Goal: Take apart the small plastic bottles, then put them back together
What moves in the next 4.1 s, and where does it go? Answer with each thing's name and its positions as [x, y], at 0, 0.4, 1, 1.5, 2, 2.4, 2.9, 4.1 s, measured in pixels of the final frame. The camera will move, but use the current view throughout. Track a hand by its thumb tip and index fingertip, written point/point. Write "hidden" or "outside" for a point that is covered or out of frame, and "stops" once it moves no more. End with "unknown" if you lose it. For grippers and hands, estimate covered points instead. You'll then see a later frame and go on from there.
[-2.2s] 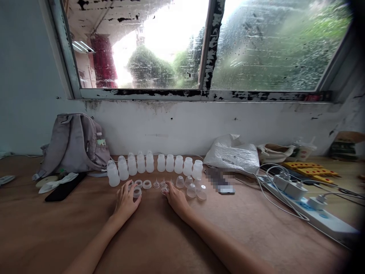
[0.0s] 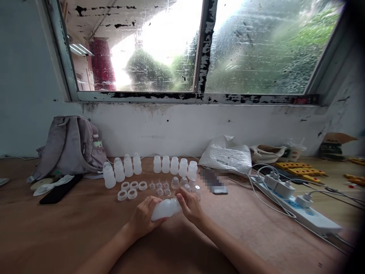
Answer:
frosted plastic baby bottle body: [164, 209] [166, 210] [145, 193] [147, 196] [165, 217] [162, 222] [156, 210] [155, 201]
clear dome bottle cap: [181, 202] [186, 195] [185, 188] [179, 189] [178, 188] [178, 188] hidden hidden
screw collar with clear nipple: [177, 204] [179, 201] [149, 178] [154, 182] [174, 205] [174, 206] [170, 193] [175, 203]
left hand: [164, 219]/[164, 202] [168, 220]/[165, 209] [146, 191]/[146, 192] [150, 194]/[148, 197] [169, 219]/[166, 217] [160, 206]/[172, 224] [153, 198]/[164, 212] [156, 202]/[154, 185]
right hand: [177, 195]/[177, 200] [180, 187]/[187, 201] [179, 187]/[182, 184] [176, 189]/[175, 184] [171, 192]/[176, 203] [173, 196]/[177, 204] [178, 187]/[178, 191] [175, 194]/[173, 190]

